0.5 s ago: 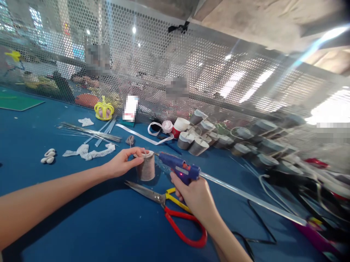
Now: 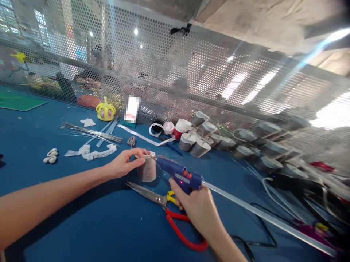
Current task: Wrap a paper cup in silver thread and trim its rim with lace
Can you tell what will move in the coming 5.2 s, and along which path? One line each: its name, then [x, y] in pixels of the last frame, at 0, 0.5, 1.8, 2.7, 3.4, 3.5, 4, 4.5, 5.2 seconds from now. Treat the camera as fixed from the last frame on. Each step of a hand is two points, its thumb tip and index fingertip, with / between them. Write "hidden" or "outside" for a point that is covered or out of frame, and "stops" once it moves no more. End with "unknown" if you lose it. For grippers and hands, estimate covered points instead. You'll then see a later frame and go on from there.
silver thread-wrapped paper cup: [148, 167] [148, 167] [148, 168] [147, 170] [147, 172] [147, 172] [150, 172] [150, 175] [153, 180]
blue hot glue gun: [180, 174] [181, 173] [180, 174] [176, 156] [172, 157] [172, 157] [167, 158] stops
left hand: [146, 160]/[143, 164] [146, 159]/[142, 164] [146, 160]/[142, 164] [145, 164]/[143, 167] [147, 167]/[144, 170] [147, 167]/[144, 170] [149, 159]/[143, 163] [151, 162]/[143, 164] [150, 162]/[147, 165]
right hand: [173, 180]/[170, 186] [173, 177]/[173, 187] [171, 178]/[174, 190] [175, 158]/[178, 169] [147, 155]/[147, 165] [146, 154]/[146, 163] [170, 149]/[170, 152] [170, 156]/[171, 160] [168, 159]/[169, 165]

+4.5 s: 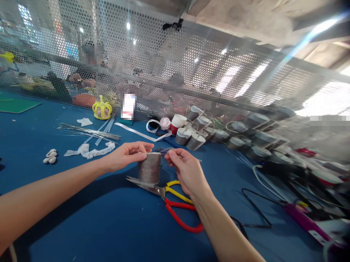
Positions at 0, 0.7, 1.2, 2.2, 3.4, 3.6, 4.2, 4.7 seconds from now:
bundle of grey trim cord: [129, 138] [129, 138] [129, 138] [129, 138] [129, 138] [136, 145] [137, 144] [130, 119]
left hand: [149, 155]/[142, 158] [149, 156]/[146, 159] [146, 154]/[143, 157] [149, 165]/[146, 166] [148, 161]/[145, 163] [148, 161]/[145, 164] [149, 163]/[147, 165] [148, 164]/[147, 165]
right hand: [167, 149]/[168, 153] [165, 152]/[167, 158] [163, 154]/[165, 158] [156, 160]/[158, 164] [157, 147]/[154, 150] [146, 143]/[148, 151] [152, 123]/[147, 130] [120, 101]/[123, 107]

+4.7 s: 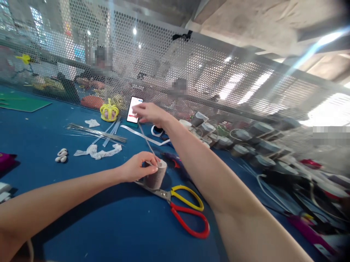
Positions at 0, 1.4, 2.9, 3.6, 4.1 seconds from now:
blue hot glue gun: [174, 160] [189, 173] [188, 174] [191, 170] [192, 170]
bundle of grey trim cord: [139, 124] [140, 137] stops
right hand: [131, 106]/[133, 112] [179, 182]/[177, 182] [189, 193]/[173, 184] [184, 181]/[180, 185] [181, 176]/[189, 191]

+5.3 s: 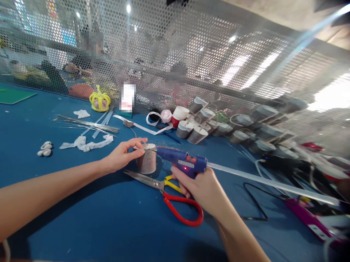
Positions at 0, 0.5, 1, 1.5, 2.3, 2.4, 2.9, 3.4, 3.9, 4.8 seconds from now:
silver thread-wrapped paper cup: [147, 159] [147, 160] [146, 161] [145, 163] [147, 163] [147, 164] [148, 168] [148, 169] [149, 165] [146, 165]
blue hot glue gun: [183, 160] [189, 147] [171, 146] [168, 146] [161, 145] stops
left hand: [144, 151]/[141, 155] [145, 153]/[143, 155] [144, 157]/[144, 158] [147, 158]/[143, 161] [146, 154]/[144, 156] [146, 155]/[145, 157] [147, 156]/[144, 158] [145, 155]/[143, 157] [147, 154]/[150, 147] [147, 159]/[144, 158]
right hand: [171, 168]/[180, 183] [178, 153]/[181, 155] [171, 148]/[174, 154] [139, 139]/[146, 150] [163, 148]/[163, 151] [162, 149]/[163, 151] [162, 151]/[167, 156] [162, 152]/[165, 154] [158, 153]/[163, 157] [153, 154]/[158, 158]

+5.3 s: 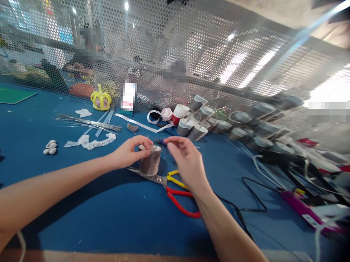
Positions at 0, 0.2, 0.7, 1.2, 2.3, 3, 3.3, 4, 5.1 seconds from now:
silver thread-wrapped paper cup: [150, 160] [151, 160] [149, 156] [148, 155] [146, 151] stops
blue hot glue gun: [162, 143] [162, 143] [172, 145] [174, 142] [175, 153] [176, 153] [175, 153] [182, 149] [180, 151]
left hand: [150, 152]/[149, 153] [150, 151]/[148, 152] [146, 147]/[144, 148] [145, 146]/[143, 146] stops
right hand: [168, 144]/[167, 141] [179, 141]/[175, 139] [172, 151]/[178, 154] [175, 147]/[179, 147] [164, 160]/[173, 171] [164, 161]/[171, 170] [164, 161]/[172, 171] [169, 157]/[176, 168] [169, 158]/[175, 171]

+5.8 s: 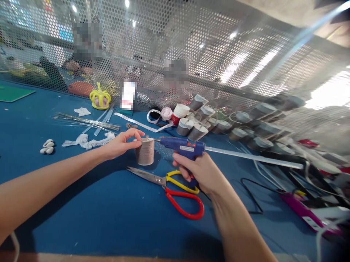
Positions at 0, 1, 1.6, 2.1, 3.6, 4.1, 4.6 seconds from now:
silver thread-wrapped paper cup: [145, 151] [145, 152] [145, 152] [146, 151] [143, 159] stops
left hand: [141, 143]/[139, 144] [141, 143]/[139, 144] [142, 143]/[140, 144] [141, 143]/[139, 145] [145, 151]/[143, 152] [146, 152]/[144, 151] [145, 156]/[146, 151]
right hand: [171, 153]/[176, 165] [170, 155]/[175, 167] [171, 154]/[176, 166] [171, 153]/[176, 165] [152, 144]/[153, 151] [155, 150]/[159, 157] [155, 151]/[158, 158]

